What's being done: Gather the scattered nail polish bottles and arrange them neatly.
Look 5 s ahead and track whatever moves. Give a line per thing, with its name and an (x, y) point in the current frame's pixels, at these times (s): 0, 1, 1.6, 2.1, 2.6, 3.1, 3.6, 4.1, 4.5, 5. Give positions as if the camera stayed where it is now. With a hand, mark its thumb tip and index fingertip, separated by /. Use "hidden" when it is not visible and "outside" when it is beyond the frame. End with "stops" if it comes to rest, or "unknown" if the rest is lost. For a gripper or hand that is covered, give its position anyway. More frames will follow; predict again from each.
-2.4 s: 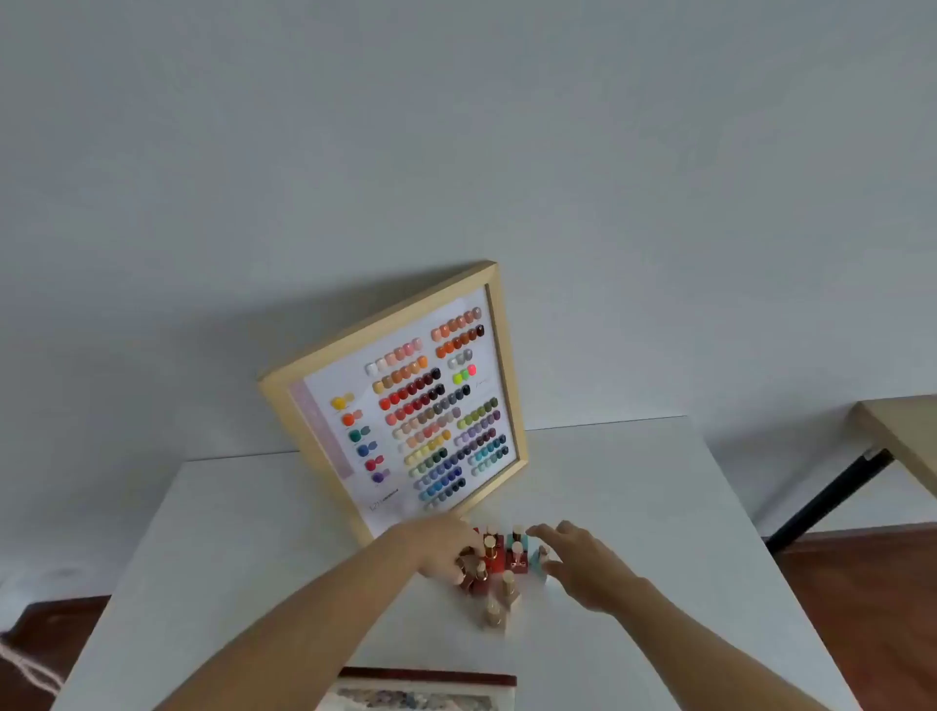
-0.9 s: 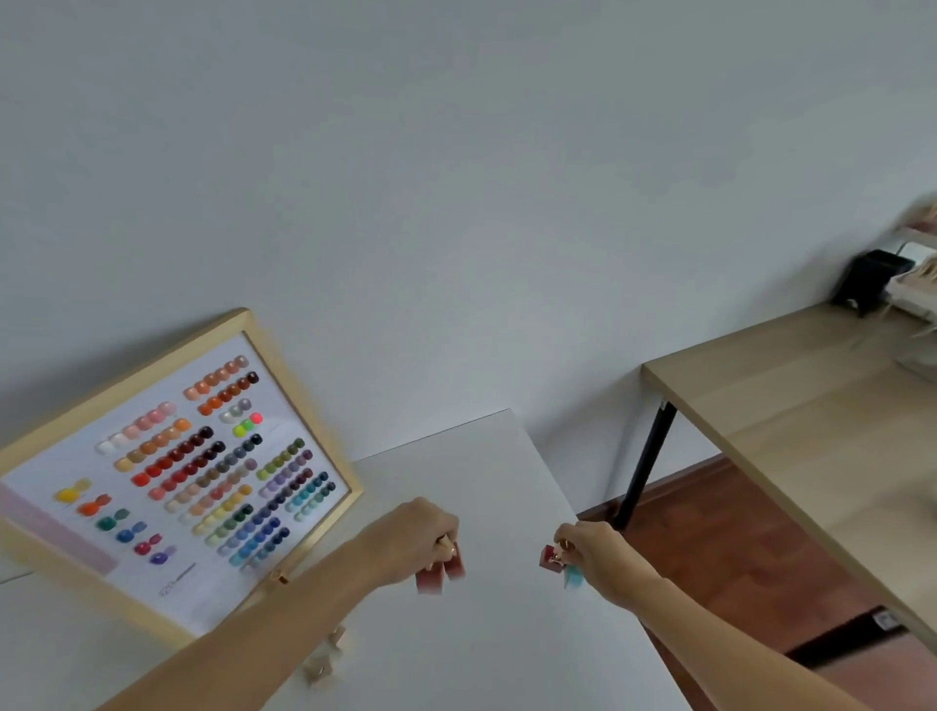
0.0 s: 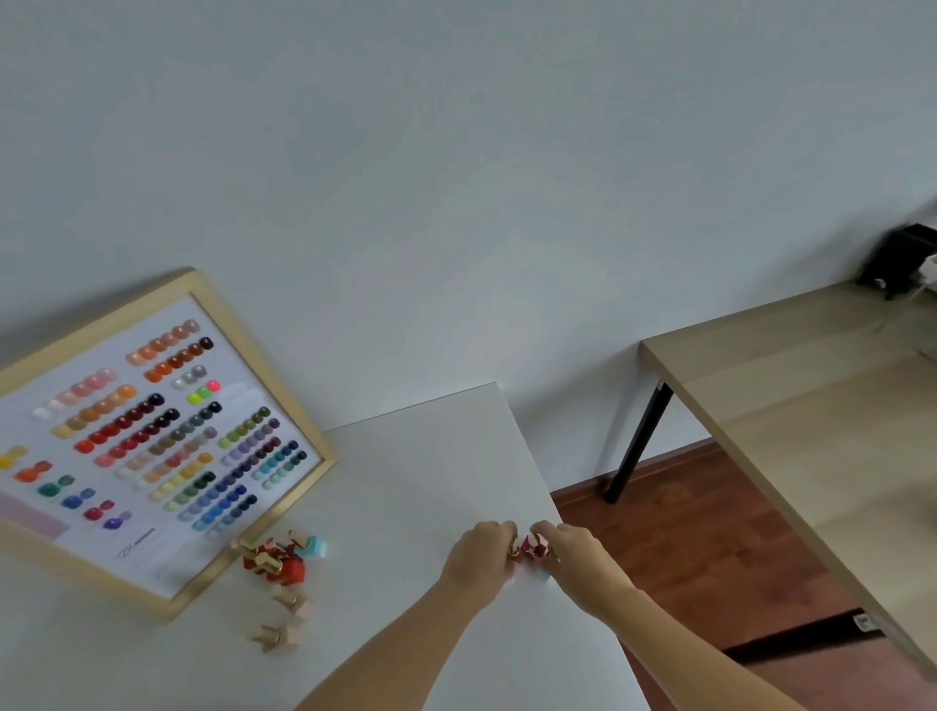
pair of bright red nail polish bottles: (278, 567) (278, 567) (275, 572) (266, 569) (403, 506) (495, 529) (498, 537) stops
turquoise nail polish bottle: (312, 547) (312, 547) (319, 546) (325, 545) (492, 505) (547, 535) (551, 535) stops
dark red nail polish bottle: (288, 550) hidden hidden (296, 540) (467, 491) (526, 516) (529, 520) stops
left hand: (517, 554)/(505, 547) (185, 589)/(224, 537) (238, 573)/(268, 547) (237, 550)/(265, 532) (380, 488)/(395, 479) (480, 508)/(486, 503) (500, 521)/(499, 504) (363, 508)/(358, 497) (232, 637)/(260, 608) (246, 640)/(270, 624)
right hand: (537, 556)/(532, 538) (289, 543)/(273, 519) (276, 548)/(258, 534) (301, 527)/(292, 524) (475, 484)/(469, 473) (537, 509)/(527, 496) (529, 511)/(527, 502) (498, 467)/(497, 453) (342, 535)/(332, 524) (292, 602)/(278, 580)

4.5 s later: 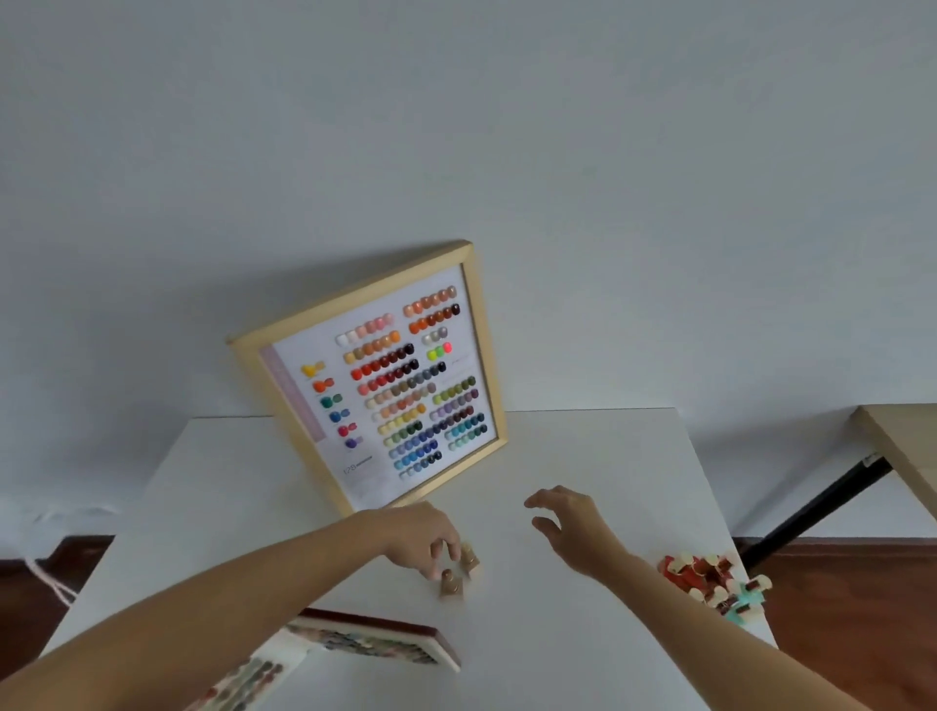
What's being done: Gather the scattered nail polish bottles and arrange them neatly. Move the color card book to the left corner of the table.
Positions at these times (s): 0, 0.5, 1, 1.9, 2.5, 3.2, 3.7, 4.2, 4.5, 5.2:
open color card book: (315, 649) (315, 649) (315, 649) (315, 649) (315, 649) (315, 649) (315, 649) (276, 660) (288, 640) (154, 587)
beige nail polish bottle: (451, 583) (449, 582) (457, 556) (686, 529) (709, 543) (726, 565) hidden hidden hidden hidden
beige nail polish bottle: (468, 560) (467, 560) (488, 540) (731, 531) (727, 542) (751, 563) hidden hidden hidden hidden
left hand: (439, 575)/(456, 557) (443, 581)/(457, 574) (459, 536)/(461, 535) (680, 507)/(680, 506) (699, 526)/(704, 529) (649, 495)/(642, 457) (338, 584)/(341, 530) outside/(91, 688) outside/(104, 688) outside
right hand: (536, 517)/(526, 504) (474, 561)/(463, 537) (499, 529)/(493, 522) (749, 525)/(743, 515) (746, 530)/(723, 520) (733, 500)/(713, 475) (489, 569)/(486, 558) (370, 649)/(366, 623) (381, 624)/(373, 619) (187, 532)/(184, 532)

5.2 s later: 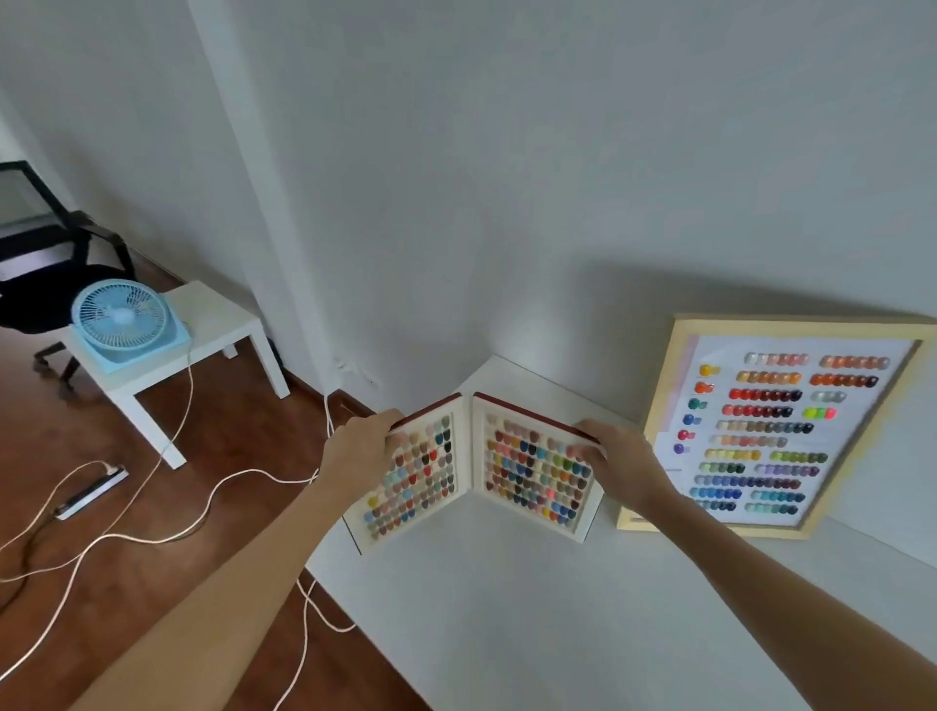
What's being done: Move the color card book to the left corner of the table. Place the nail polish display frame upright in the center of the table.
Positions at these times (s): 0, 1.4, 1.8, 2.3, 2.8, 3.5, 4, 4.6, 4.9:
wooden nail color display frame: (769, 428) (769, 428) (769, 428) (741, 432) (726, 437) (745, 431) (745, 422) (741, 422) (732, 405)
open color card book: (468, 463) (439, 430) (408, 428) stops
left hand: (403, 428)/(400, 421) (410, 366)/(394, 340) (575, 374)/(564, 332) (668, 451)/(647, 401) (658, 434)/(646, 406) (664, 388)/(662, 367) (668, 377)/(665, 353) (670, 380)/(667, 346) (683, 375)/(677, 319)
right hand: (573, 445)/(566, 443) (505, 370)/(511, 348) (653, 387)/(648, 367) (849, 484)/(848, 468) (858, 455)/(882, 445) (874, 472)/(882, 469) (868, 462)/(880, 458) (864, 468)/(893, 456) (900, 489)/outside

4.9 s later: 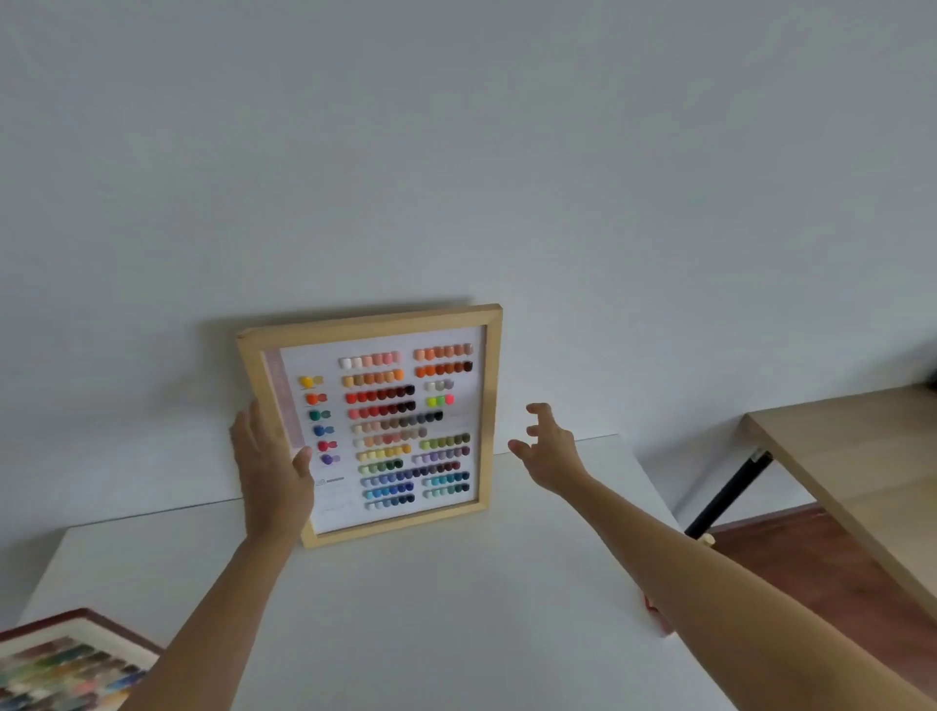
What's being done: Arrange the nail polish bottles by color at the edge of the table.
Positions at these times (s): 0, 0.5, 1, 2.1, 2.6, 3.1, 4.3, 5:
pair of bright red nail polish bottles: hidden (676, 597) (676, 597) (701, 592) (681, 596) (664, 580) (627, 503) (618, 444)
beige nail polish bottle: hidden hidden (661, 566) (661, 566) (661, 566) (665, 574) (656, 503) (631, 448)
beige nail polish bottle: hidden hidden (731, 565) (715, 538) (711, 537) (709, 547) (676, 474) (639, 425)
left hand: (309, 449)/(264, 395) (526, 496)/(519, 447) (680, 582)/(684, 549) (732, 590)/(725, 567) (690, 576)/(683, 570) (681, 587)/(668, 531) (640, 514)/(620, 488) (623, 455)/(605, 442)
right hand: (513, 440)/(529, 411) (684, 498)/(692, 475) (765, 543)/(748, 532) (715, 533)/(700, 532) (708, 531)/(691, 532) (700, 572)/(673, 538) (668, 506)/(664, 492) (637, 454)/(634, 434)

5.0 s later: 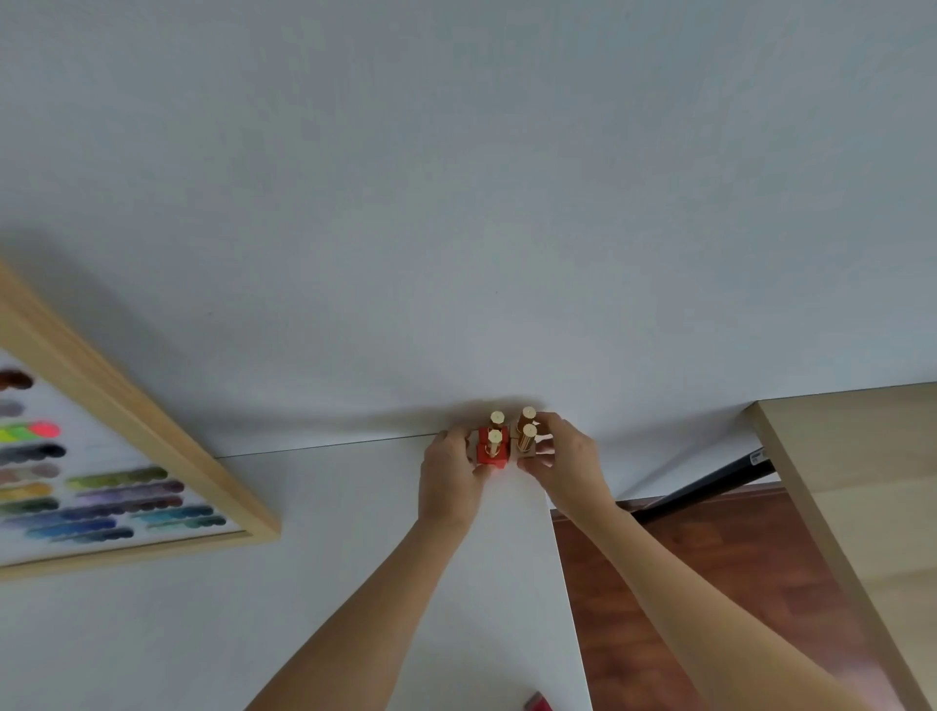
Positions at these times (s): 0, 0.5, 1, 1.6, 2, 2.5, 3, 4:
left hand: (499, 462)/(479, 436) (500, 445)/(490, 446) (473, 602)/(475, 562) outside outside outside outside outside
right hand: (524, 460)/(527, 426) (526, 449)/(525, 431) (574, 580)/(571, 546) outside outside outside outside outside

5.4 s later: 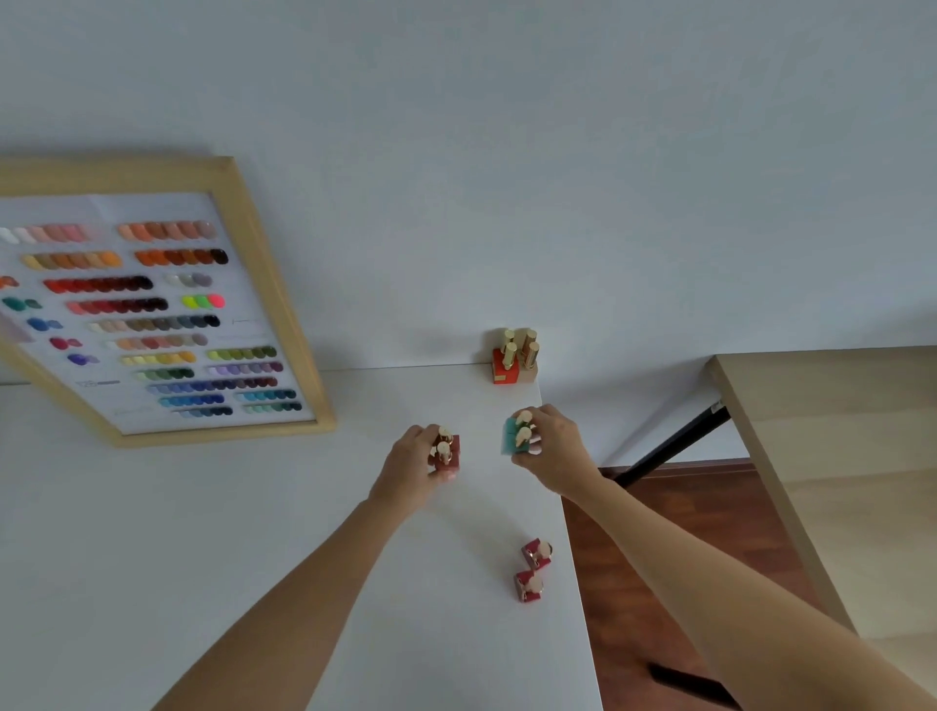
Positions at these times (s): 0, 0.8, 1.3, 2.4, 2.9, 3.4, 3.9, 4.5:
pair of dusty rose nail polish bottles: (447, 452) (452, 397) (461, 389) (456, 365) (454, 366) (463, 361) stops
turquoise nail polish bottle: (518, 443) (483, 399) (484, 392) (479, 376) (478, 376) (483, 368) stops
turquoise nail polish bottle: (518, 425) (483, 384) (481, 378) (479, 361) (478, 360) (484, 351) stops
left hand: (454, 473)/(444, 439) (469, 425)/(449, 384) (492, 400)/(452, 384) (471, 385)/(454, 369) (456, 393)/(442, 364) (478, 382)/(463, 369) (475, 393)/(454, 376) (533, 608)/(548, 569)
right hand: (513, 456)/(515, 422) (485, 412)/(487, 382) (524, 396)/(542, 364) (525, 378)/(530, 358) (524, 377)/(529, 359) (521, 375)/(523, 370) (523, 393)/(540, 369) (569, 552)/(532, 532)

